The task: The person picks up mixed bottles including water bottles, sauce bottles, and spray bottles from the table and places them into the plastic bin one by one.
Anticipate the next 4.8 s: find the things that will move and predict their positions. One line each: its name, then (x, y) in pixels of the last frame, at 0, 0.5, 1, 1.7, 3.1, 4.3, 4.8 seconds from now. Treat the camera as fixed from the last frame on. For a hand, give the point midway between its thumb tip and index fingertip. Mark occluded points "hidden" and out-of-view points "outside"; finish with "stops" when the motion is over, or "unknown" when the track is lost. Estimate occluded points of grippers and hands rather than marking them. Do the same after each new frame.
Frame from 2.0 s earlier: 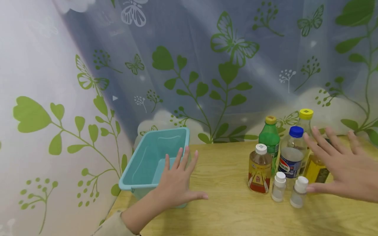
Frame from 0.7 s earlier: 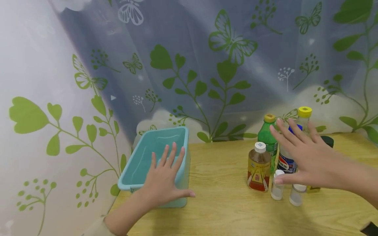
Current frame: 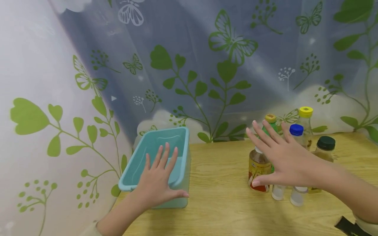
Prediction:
left hand: (183, 168) (177, 167) (170, 168) (159, 169) (137, 179) (134, 182) (138, 184)
right hand: (246, 153) (228, 156) (215, 159) (198, 163) unknown

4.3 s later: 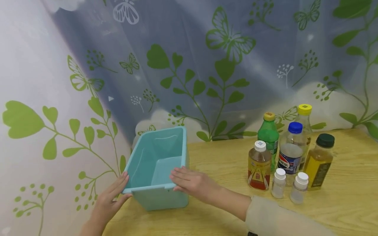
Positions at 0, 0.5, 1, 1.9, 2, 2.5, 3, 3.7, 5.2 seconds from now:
teal plastic bin: (158, 167) (161, 167) (169, 167) (174, 167) (174, 167) (181, 168) (189, 169) (200, 168) (215, 164)
left hand: (133, 184) (136, 185) (143, 184) (147, 184) (147, 184) (153, 186) (161, 187) (173, 184) (188, 180)
right hand: (173, 179) (177, 179) (184, 179) (190, 181) (190, 181) (197, 182) (207, 186) (221, 183) (238, 181)

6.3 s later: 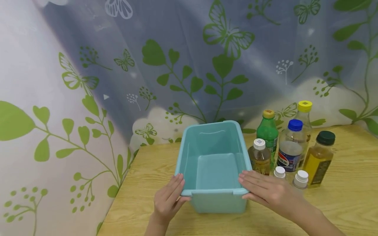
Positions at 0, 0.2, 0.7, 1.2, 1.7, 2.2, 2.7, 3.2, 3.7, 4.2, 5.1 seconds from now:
right hand: (239, 185) (239, 186) (240, 186) (254, 172) (270, 159) (286, 149) (305, 140) (314, 134) stops

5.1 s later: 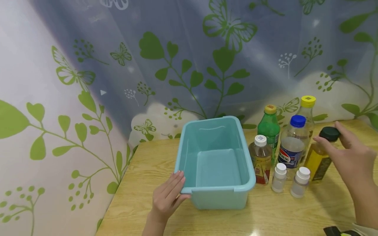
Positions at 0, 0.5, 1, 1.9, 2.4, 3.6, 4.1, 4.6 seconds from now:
right hand: (318, 129) (318, 130) (311, 135) (314, 134) (318, 134) unknown

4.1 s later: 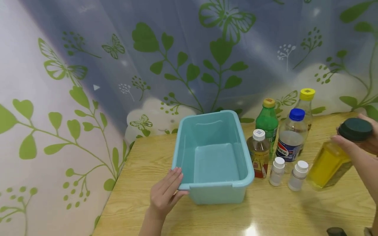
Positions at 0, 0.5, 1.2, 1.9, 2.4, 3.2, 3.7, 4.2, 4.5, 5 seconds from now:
yellow oil bottle with dark green cap: hidden (318, 159) (299, 159) (290, 156) (289, 147) (275, 124) (255, 108) (231, 107) (219, 111) (204, 117)

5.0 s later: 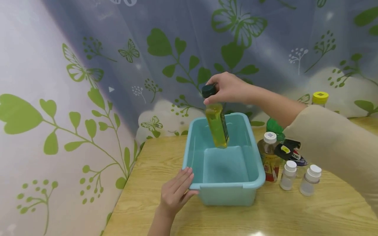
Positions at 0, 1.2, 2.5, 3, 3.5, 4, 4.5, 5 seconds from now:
yellow oil bottle with dark green cap: (216, 118) (203, 126) (203, 136) stops
right hand: (205, 97) (197, 111) (196, 121) (192, 116) (188, 110) (186, 110) (195, 110) (201, 116)

